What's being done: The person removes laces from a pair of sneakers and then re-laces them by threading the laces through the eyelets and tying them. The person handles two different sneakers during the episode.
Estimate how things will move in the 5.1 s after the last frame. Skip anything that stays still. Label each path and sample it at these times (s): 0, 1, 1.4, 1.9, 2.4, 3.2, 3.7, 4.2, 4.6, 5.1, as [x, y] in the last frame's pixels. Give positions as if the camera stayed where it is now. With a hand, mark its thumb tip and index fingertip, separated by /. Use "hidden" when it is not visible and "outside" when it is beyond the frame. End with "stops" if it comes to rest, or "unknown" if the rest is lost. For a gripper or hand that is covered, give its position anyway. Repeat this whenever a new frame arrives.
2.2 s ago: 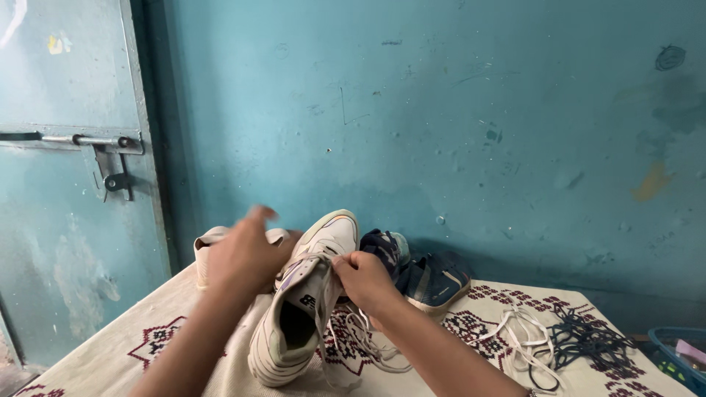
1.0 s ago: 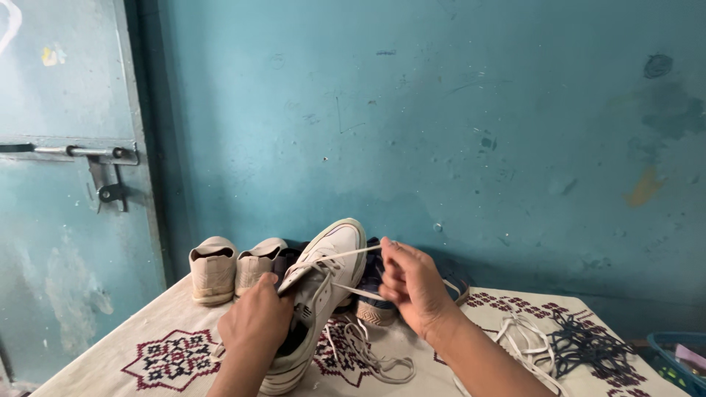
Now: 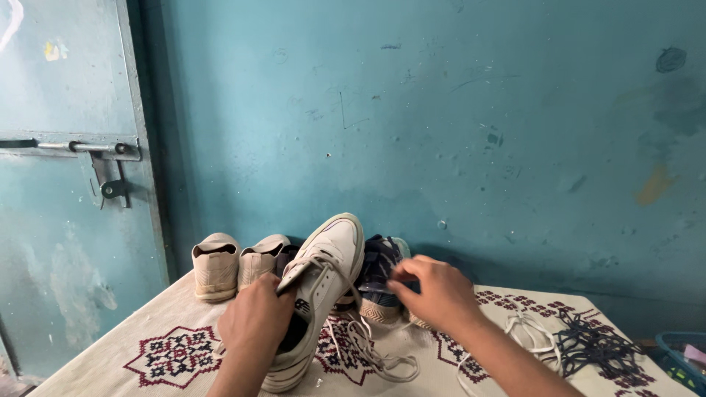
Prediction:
white sneaker with purple accents: [312, 293] [322, 291] [324, 291] stops
off-white shoelace: [354, 303] [342, 284] [342, 284] [344, 285] [346, 279] [347, 294] [348, 292] [357, 288] [388, 269] [358, 318]
left hand: [293, 288]/[280, 286] [305, 296]/[312, 271] [307, 295]/[313, 268] [320, 291]/[326, 272] [321, 282]/[329, 265] [302, 302]/[300, 268] [297, 300]/[301, 268] stops
right hand: [390, 282]/[396, 277] [350, 265]/[348, 261] [337, 268]/[339, 263] [339, 268]/[339, 262] [345, 282]/[360, 283] [350, 269]/[346, 279] [366, 279]/[358, 286] [383, 284]/[373, 291] [451, 257]/[448, 265] [351, 274]/[353, 266]

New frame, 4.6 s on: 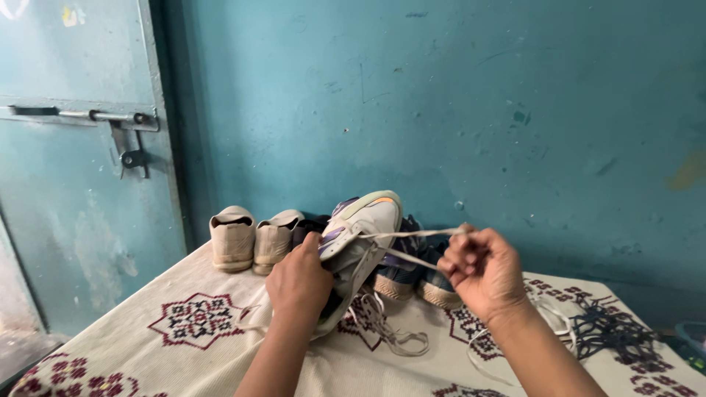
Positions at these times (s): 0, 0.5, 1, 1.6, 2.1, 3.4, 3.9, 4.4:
off-white shoelace: [406, 245] [375, 289] [372, 284] [380, 270] [368, 284] [374, 300] [378, 294] [378, 275]
left hand: [317, 267]/[319, 241] [315, 267]/[318, 241] [316, 266]/[318, 247] [318, 267]/[320, 247] [329, 259]/[328, 224] [346, 257]/[353, 234] [343, 259]/[349, 234] [340, 263]/[347, 238]
right hand: [471, 235]/[467, 243] [369, 248]/[371, 240] [361, 240]/[362, 234] [411, 275]/[414, 269] [361, 244]/[368, 233] [363, 252]/[375, 250] [415, 243]/[422, 235] [380, 239]/[374, 244]

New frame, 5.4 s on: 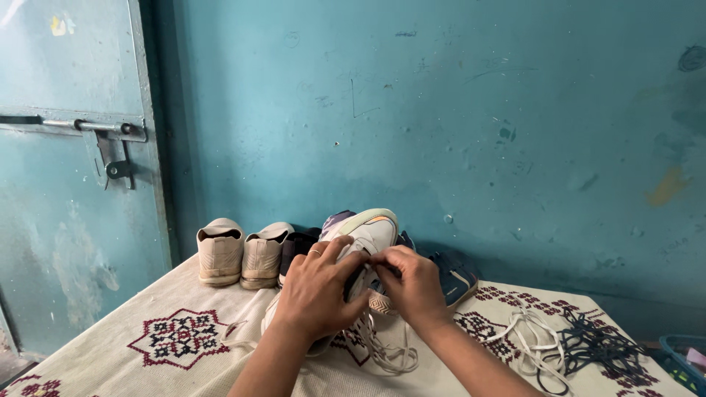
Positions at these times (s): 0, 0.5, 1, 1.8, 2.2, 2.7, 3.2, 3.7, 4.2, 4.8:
white sneaker with purple accents: [344, 276] [344, 273] [347, 273] [347, 275] [349, 273] [352, 276] [355, 284] [367, 286] [369, 296] [364, 294]
off-white shoelace: [370, 303] [382, 264] [428, 276] [366, 277] [369, 282] [373, 287] [378, 300] [401, 294] [423, 298] [433, 293]
left hand: [370, 289]/[363, 254] [361, 278]/[360, 255] [359, 279]/[356, 236] [344, 267]/[355, 240] [345, 273]/[361, 240] [329, 279]/[359, 238] [328, 286]/[356, 248] [335, 290]/[356, 253] [321, 298]/[336, 273] [315, 296]/[327, 270]
right hand: [378, 264]/[374, 257] [412, 248]/[408, 258] [500, 225]/[485, 253] [372, 265]/[368, 267] [386, 251]/[385, 267] [382, 248]/[387, 267] [383, 269]/[394, 276] [423, 270]/[433, 293] [460, 263]/[464, 283] [491, 253]/[491, 271]

